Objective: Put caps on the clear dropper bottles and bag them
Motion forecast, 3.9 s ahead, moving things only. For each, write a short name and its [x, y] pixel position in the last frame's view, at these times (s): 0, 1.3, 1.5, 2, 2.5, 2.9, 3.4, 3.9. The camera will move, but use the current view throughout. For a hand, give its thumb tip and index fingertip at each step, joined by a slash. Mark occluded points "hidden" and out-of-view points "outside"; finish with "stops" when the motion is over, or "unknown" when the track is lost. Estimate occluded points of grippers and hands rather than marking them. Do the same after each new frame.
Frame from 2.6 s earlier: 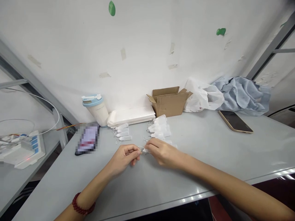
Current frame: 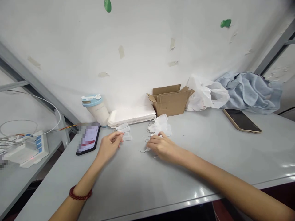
clear dropper bottle: [155, 146] [150, 144] [151, 145] [150, 144] [151, 146] [151, 146] [150, 150] [150, 147]
left hand: [124, 135]/[125, 135] [139, 145]/[138, 152] [138, 145]/[139, 150] [138, 145]/[139, 150] [139, 145]/[138, 151] [140, 146]/[138, 153] [141, 151]/[141, 157] [137, 144]/[139, 151]
right hand: [157, 148]/[149, 149] [150, 148]/[144, 145] [150, 148]/[144, 146] [150, 148]/[143, 145] [150, 150]/[143, 148] [150, 150]/[143, 148] [149, 153]/[144, 152] [148, 150]/[144, 148]

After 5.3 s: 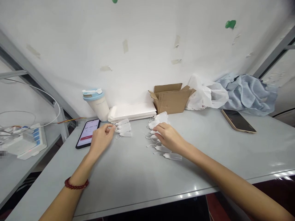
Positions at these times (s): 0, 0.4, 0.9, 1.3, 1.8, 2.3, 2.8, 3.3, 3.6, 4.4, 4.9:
clear dropper bottle: [159, 137] [159, 137] [159, 137] [159, 136] [154, 137] [151, 138] [151, 139] [151, 140] [150, 142] [145, 137] [150, 140]
left hand: [115, 127]/[115, 128] [127, 134]/[129, 135] [130, 137]/[132, 138] [132, 138]/[134, 140] [139, 141]/[140, 142] [140, 139]/[138, 147] [140, 139]/[139, 146] [141, 140]/[139, 148] [141, 142]/[139, 151] [138, 137]/[136, 145] [141, 142]/[141, 148]
right hand: [157, 134]/[153, 132] [158, 137]/[157, 137] [160, 137]/[161, 139] [159, 136]/[157, 137] [151, 140]/[151, 138] [149, 141]/[146, 139] [150, 142]/[146, 140] [150, 143]/[146, 142] [149, 145]/[146, 146] [147, 141]/[144, 135] [148, 141]/[146, 141]

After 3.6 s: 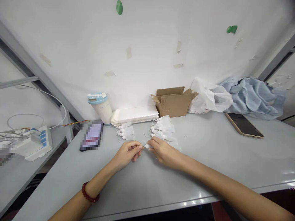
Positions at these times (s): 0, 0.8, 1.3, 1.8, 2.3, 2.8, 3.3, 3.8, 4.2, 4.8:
clear dropper bottle: [153, 145] [148, 141] [153, 144] [153, 143] [126, 124] [128, 127] stops
clear dropper bottle: hidden hidden hidden hidden [159, 135] [158, 136] [155, 135] [153, 135] [153, 138] [153, 138]
left hand: [144, 146]/[141, 154] [140, 141]/[139, 149] [143, 146]/[144, 151] [142, 144]/[143, 149] [119, 128]/[120, 130] [119, 130]/[121, 127] [137, 139]/[139, 134] [143, 142]/[144, 145] stops
right hand: [151, 149]/[148, 150] [150, 145]/[146, 139] [151, 145]/[148, 145] [151, 144]/[149, 144] [158, 135]/[157, 132] [157, 137]/[154, 134] [156, 134]/[151, 136] [156, 131]/[152, 131] [154, 134]/[152, 134] [155, 134]/[152, 134]

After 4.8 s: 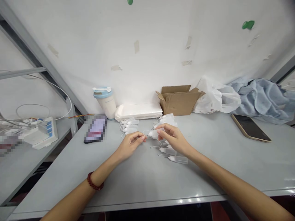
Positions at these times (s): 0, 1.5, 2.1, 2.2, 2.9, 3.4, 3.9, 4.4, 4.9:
clear dropper bottle: [156, 134] [157, 135] [155, 137] [155, 136] [154, 138] [154, 135] [140, 125] [134, 123] [134, 123]
clear dropper bottle: [159, 137] [159, 137] [159, 137] [159, 137] [159, 137] [159, 137] [159, 137] [156, 133] [158, 129]
left hand: [146, 136]/[146, 142] [146, 137]/[147, 143] [147, 140]/[147, 146] [147, 139]/[147, 145] [146, 140]/[146, 148] [145, 136]/[146, 143] [131, 126]/[133, 130] [130, 127]/[131, 123] [145, 135]/[146, 139]
right hand: [158, 130]/[155, 130] [158, 131]/[156, 133] [155, 135]/[153, 137] [156, 135]/[152, 135] [155, 136]/[152, 137] [156, 134]/[153, 134] [158, 136]/[155, 130] [158, 134]/[154, 132] [161, 127]/[157, 127]

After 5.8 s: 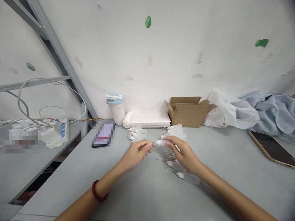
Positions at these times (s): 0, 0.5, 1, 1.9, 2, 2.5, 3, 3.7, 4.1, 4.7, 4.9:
clear dropper bottle: [164, 142] [162, 143] [163, 143] [163, 144] [163, 144] [162, 150] [163, 145] [162, 150] [162, 148] [160, 148] [142, 130]
left hand: [152, 143]/[155, 148] [152, 144]/[156, 150] [152, 144]/[155, 150] [152, 145]/[156, 150] [152, 145]/[156, 150] [152, 151]/[153, 159] [152, 149]/[153, 145] [152, 151]/[153, 157] [151, 148]/[152, 148] [149, 147]/[150, 151] [134, 133]/[134, 136]
right hand: [167, 142]/[162, 141] [167, 142]/[161, 142] [167, 142]/[162, 141] [167, 142]/[161, 143] [166, 143]/[161, 145] [165, 148]/[160, 150] [165, 144]/[161, 144] [164, 148]/[159, 149] [164, 147]/[159, 146] [161, 152]/[159, 146] [167, 152]/[165, 141]

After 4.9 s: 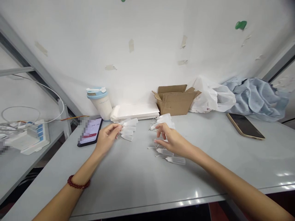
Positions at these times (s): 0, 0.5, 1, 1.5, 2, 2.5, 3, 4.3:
clear dropper bottle: [165, 152] [166, 150] [159, 143] [158, 141] [155, 143] [156, 143] [156, 143] [151, 137]
left hand: [122, 127]/[123, 130] [118, 126]/[119, 123] [145, 146]/[147, 145] [143, 143]/[145, 150] [145, 143]/[143, 150] [144, 142]/[143, 149] [144, 143]/[144, 150] [140, 136]/[142, 142]
right hand: [156, 141]/[154, 131] [163, 152]/[164, 152] [155, 144]/[154, 143] [154, 142]/[151, 140] [152, 145]/[148, 141] [153, 145]/[149, 142] [153, 145]/[149, 143] [153, 139]/[152, 134]

